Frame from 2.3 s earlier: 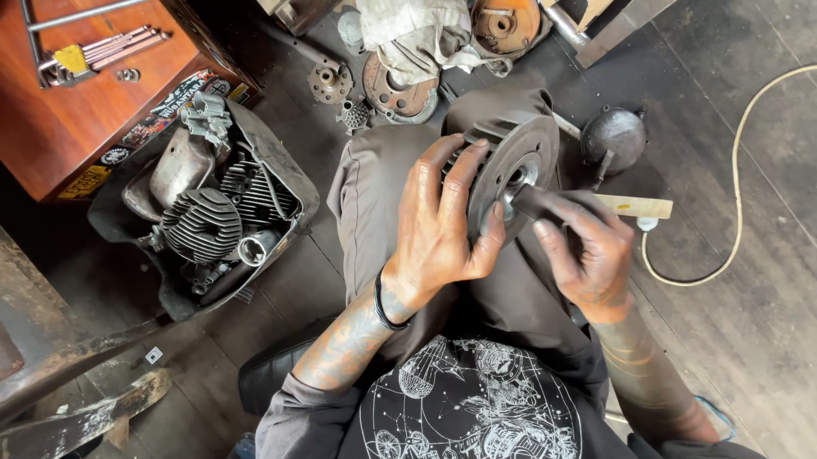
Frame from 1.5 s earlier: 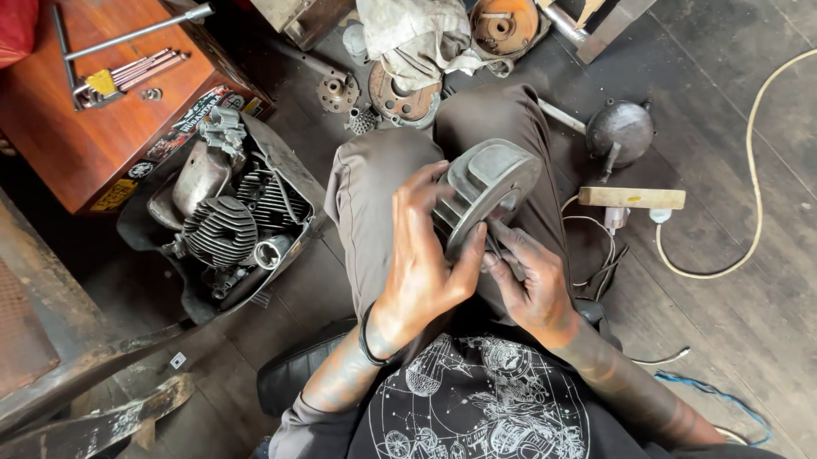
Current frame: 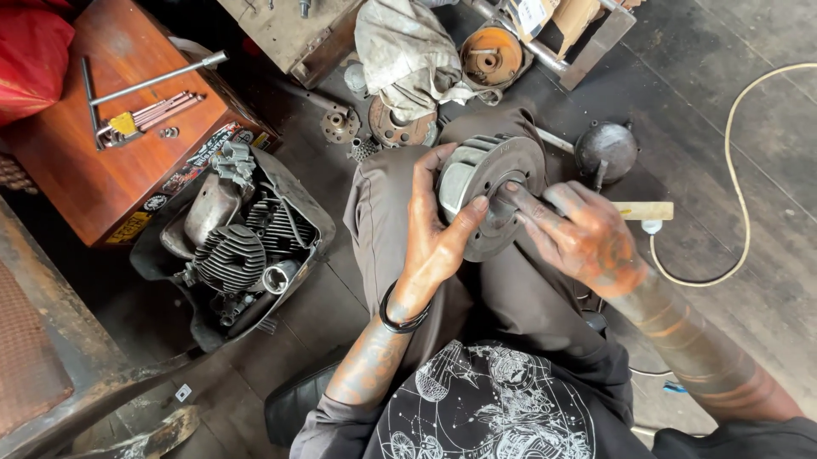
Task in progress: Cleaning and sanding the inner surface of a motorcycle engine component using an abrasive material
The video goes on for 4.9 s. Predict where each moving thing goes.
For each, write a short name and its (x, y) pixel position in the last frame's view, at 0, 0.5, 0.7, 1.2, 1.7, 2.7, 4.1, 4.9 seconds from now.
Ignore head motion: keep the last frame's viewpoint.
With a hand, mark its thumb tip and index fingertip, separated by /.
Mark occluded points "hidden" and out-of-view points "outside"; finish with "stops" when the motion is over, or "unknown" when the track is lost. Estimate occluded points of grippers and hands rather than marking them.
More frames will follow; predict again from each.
folded piece of dark sandpaper: (506, 200) (507, 210) (522, 214) (520, 196) (522, 211) (517, 221) (503, 217) (506, 194)
right hand: (524, 212)/(510, 193) (517, 224)/(505, 213) (529, 227)/(521, 217) (535, 211)/(525, 197) (528, 220)/(522, 206) (524, 232)/(518, 219) (512, 231)/(502, 214) (524, 208)/(506, 190)

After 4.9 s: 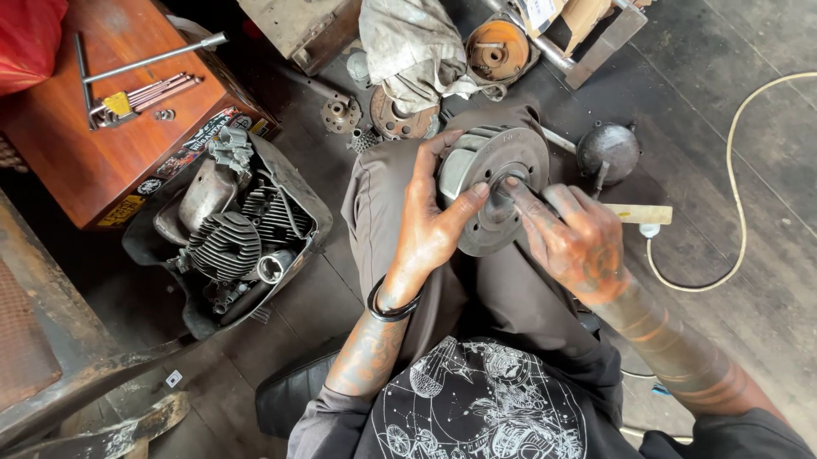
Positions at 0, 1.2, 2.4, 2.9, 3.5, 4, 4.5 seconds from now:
folded piece of dark sandpaper: (506, 189) (536, 213) (551, 221) (544, 212) (502, 204) (498, 213) (500, 198)
right hand: (523, 203)/(506, 185) (538, 215)/(540, 201) (546, 242)/(546, 239) (544, 201)/(541, 203) (506, 224)/(503, 203) (505, 234)/(495, 214) (519, 213)/(502, 200)

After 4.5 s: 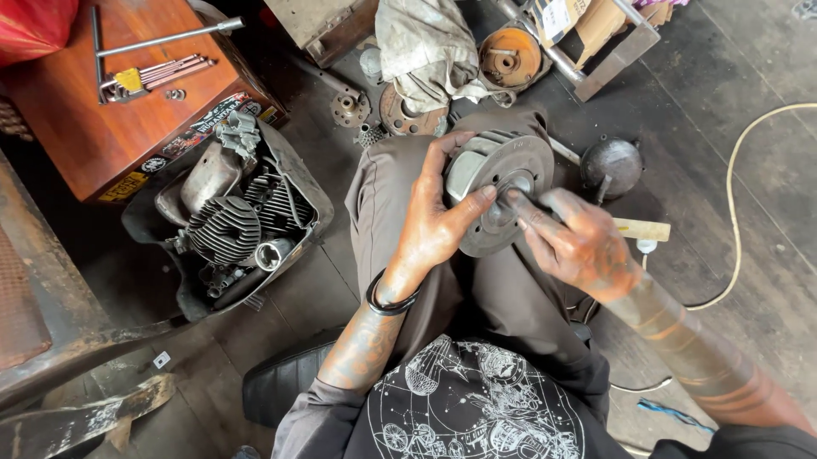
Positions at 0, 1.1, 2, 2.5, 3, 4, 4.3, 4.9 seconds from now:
folded piece of dark sandpaper: (509, 201) (509, 209) (525, 188) (524, 198) (526, 203) (526, 202) (509, 222) (501, 225)
left hand: (501, 196)/(477, 137) (486, 202)/(468, 141) (480, 200)/(463, 142) (490, 197)/(468, 138) (492, 196)/(472, 137) (499, 195)/(477, 138) (504, 195)/(482, 139) (495, 204)/(477, 147)
right hand: (526, 217)/(510, 203) (511, 212)/(511, 201) (538, 189)/(549, 189) (523, 194)/(530, 199) (527, 199)/(534, 201) (526, 199)/(531, 198) (498, 236)/(505, 214) (483, 258)/(495, 222)

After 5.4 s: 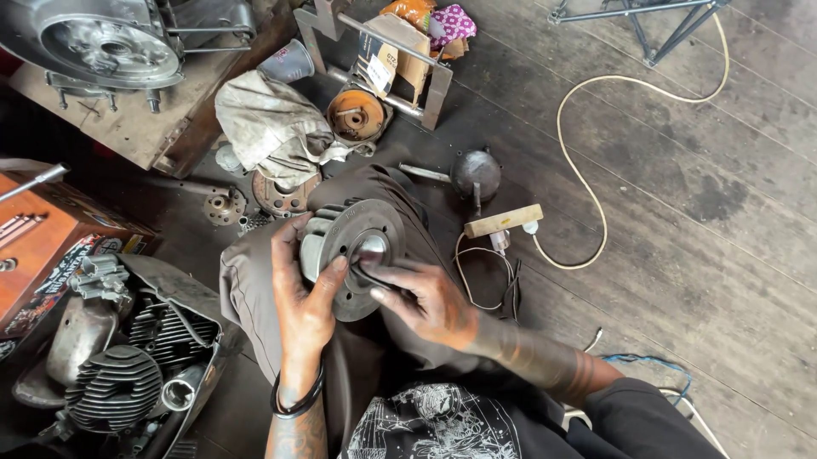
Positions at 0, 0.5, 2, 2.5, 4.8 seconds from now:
round finned metal cylinder head: (355, 255) (351, 258) (346, 255) (355, 254) (160, 316)
folded piece of dark sandpaper: (365, 273) (370, 272) (366, 261) (374, 256) (560, 75)
left hand: (347, 264)/(311, 219) (342, 261)/(306, 218) (341, 262)/(304, 218) (347, 257)/(306, 214) (102, 379)/(59, 332)
right hand: (373, 290)/(360, 274) (379, 282)/(359, 267) (385, 290)/(371, 266) (402, 279)/(374, 257) (577, 62)/(549, 45)

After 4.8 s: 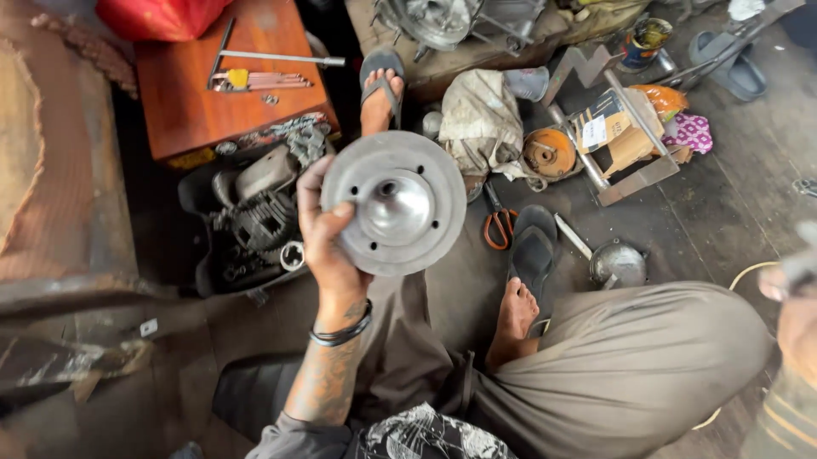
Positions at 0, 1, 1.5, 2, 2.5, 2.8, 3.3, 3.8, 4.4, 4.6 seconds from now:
round finned metal cylinder head: (393, 203) (428, 218) (438, 212) (438, 203) (440, 199) stops
folded piece of dark sandpaper: (799, 265) (467, 198) (465, 208) (449, 204) (444, 208) (445, 211) (443, 212) (449, 203) stops
left hand: (340, 214)/(331, 163) (399, 230)/(379, 191) (413, 220)/(392, 180) (424, 204)/(393, 168) (428, 201)/(394, 165) (422, 202)/(385, 166) (415, 203)/(379, 167) stops
right hand: outside/(806, 235) (459, 225)/(458, 205) (472, 242)/(462, 218) (457, 228)/(448, 208) (452, 228)/(441, 215) (454, 234)/(443, 216) (449, 233)/(442, 222) (457, 224)/(451, 214) (458, 224)/(444, 207) (454, 234)/(448, 208)

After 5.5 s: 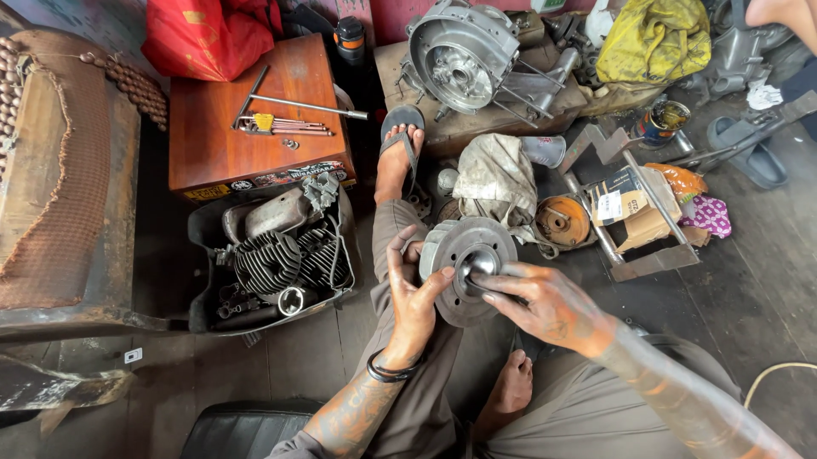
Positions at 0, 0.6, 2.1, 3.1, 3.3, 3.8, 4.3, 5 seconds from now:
folded piece of dark sandpaper: (475, 282) (474, 282) (469, 263) (463, 266) stops
right hand: (488, 297)/(479, 290) (491, 295)/(475, 288) (483, 276)/(477, 271) (475, 278)/(465, 274) (475, 278)/(469, 274) (475, 285)/(469, 280) (482, 278)/(474, 276) (479, 278)/(472, 273)

